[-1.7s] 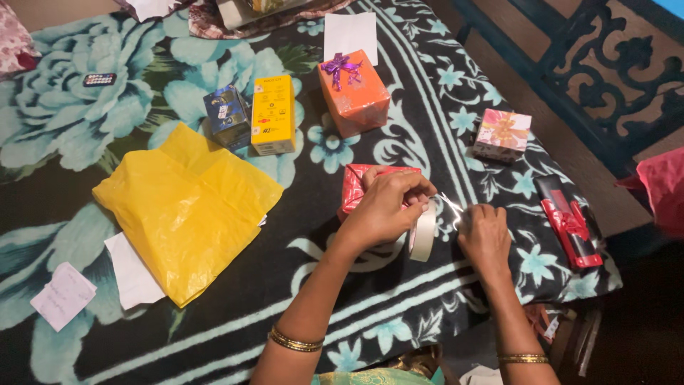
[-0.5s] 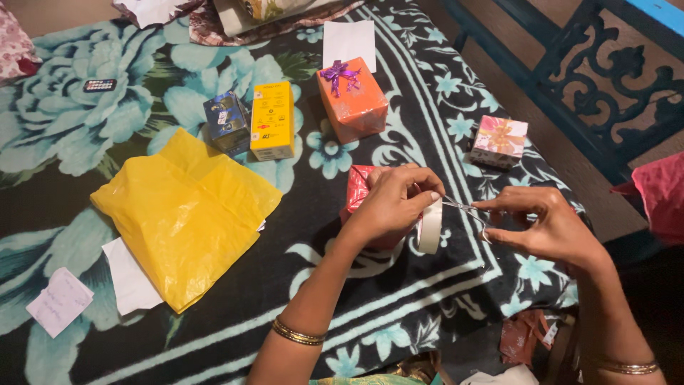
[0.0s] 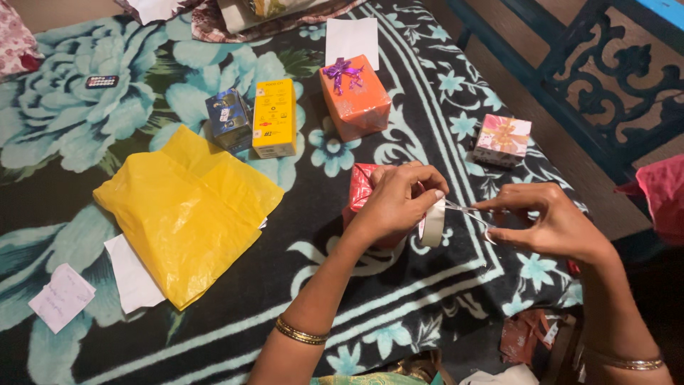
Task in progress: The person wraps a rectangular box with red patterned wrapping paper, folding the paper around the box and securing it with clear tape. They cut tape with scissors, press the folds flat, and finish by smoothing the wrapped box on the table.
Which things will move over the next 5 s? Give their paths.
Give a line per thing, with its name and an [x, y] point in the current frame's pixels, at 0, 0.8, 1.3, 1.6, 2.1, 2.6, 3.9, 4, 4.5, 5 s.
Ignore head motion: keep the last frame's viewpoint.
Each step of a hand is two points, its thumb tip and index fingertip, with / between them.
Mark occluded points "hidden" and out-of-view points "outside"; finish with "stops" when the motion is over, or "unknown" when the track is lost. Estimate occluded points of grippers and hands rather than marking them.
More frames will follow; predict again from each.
box wrapped in red patterned paper: [370, 197] [372, 197] [380, 201] [382, 202] [380, 203] [380, 205] [382, 204] [384, 205] [388, 203] [392, 202]
roll of clear tape: [433, 220] [433, 225] [413, 237] stops
small metal scissors: [471, 214] [469, 205] [481, 196] [462, 219] [453, 226] stops
left hand: [439, 195]/[441, 190] [443, 195]/[445, 190] [420, 174]/[436, 167] [416, 179]/[434, 165] [413, 181]/[432, 163] [413, 189]/[434, 170] [388, 220]/[389, 188] [389, 218]/[384, 196] [393, 218]/[392, 205] [398, 219]/[388, 202]
right hand: [486, 236]/[473, 207] [490, 218]/[476, 205] [488, 210]/[488, 198] [474, 225]/[474, 221] [448, 189]/[446, 183] [446, 177]/[441, 174] [406, 200]/[422, 162] [409, 200]/[423, 163] [413, 210]/[424, 167] [433, 198]/[421, 198]

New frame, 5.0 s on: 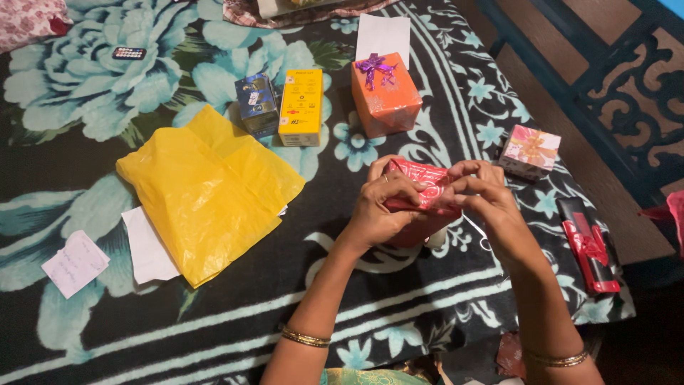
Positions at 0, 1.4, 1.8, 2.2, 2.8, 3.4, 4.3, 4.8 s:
left hand: [422, 218]/[415, 201] [436, 210]/[422, 196] [429, 216]/[419, 197] [426, 216]/[420, 198] [425, 218]/[416, 202] [422, 222]/[431, 203] [447, 254]/[483, 214] [277, 298]/[390, 239]
right hand: [460, 200]/[448, 200] [450, 204]/[443, 202] [447, 202]/[442, 199] [432, 208]/[447, 205] [432, 202]/[454, 180] [471, 180]/[465, 167] [438, 237]/[466, 172] [417, 237]/[451, 177]

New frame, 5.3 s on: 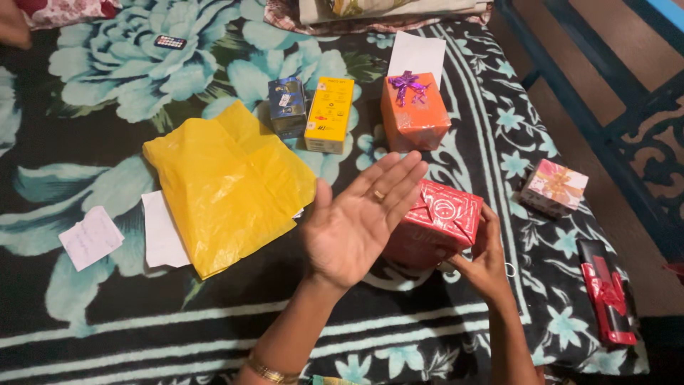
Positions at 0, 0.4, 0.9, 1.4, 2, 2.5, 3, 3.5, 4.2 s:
box wrapped in red patterned paper: [434, 222] [454, 213] [452, 199] [450, 194] [397, 210] [380, 197] [392, 227] stops
roll of clear tape: [455, 257] [455, 257] [455, 257] [455, 257] [455, 257] [420, 245] [493, 273] [503, 282] [503, 282]
left hand: [315, 177]/[398, 155] [360, 158]/[412, 143] [414, 188]/[408, 167] [409, 194]/[392, 171] [338, 195]/[343, 192] [319, 188]/[324, 185] [346, 199]/[350, 194] [404, 224]/[394, 196] [375, 220]/[357, 189]
right hand: [441, 252]/[475, 199] [456, 244]/[498, 199] [444, 227]/[501, 196] [415, 247]/[438, 230] [476, 210]/[459, 196] [406, 268]/[423, 239] [472, 264]/[491, 267] [401, 224]/[404, 196] [412, 221]/[417, 195]

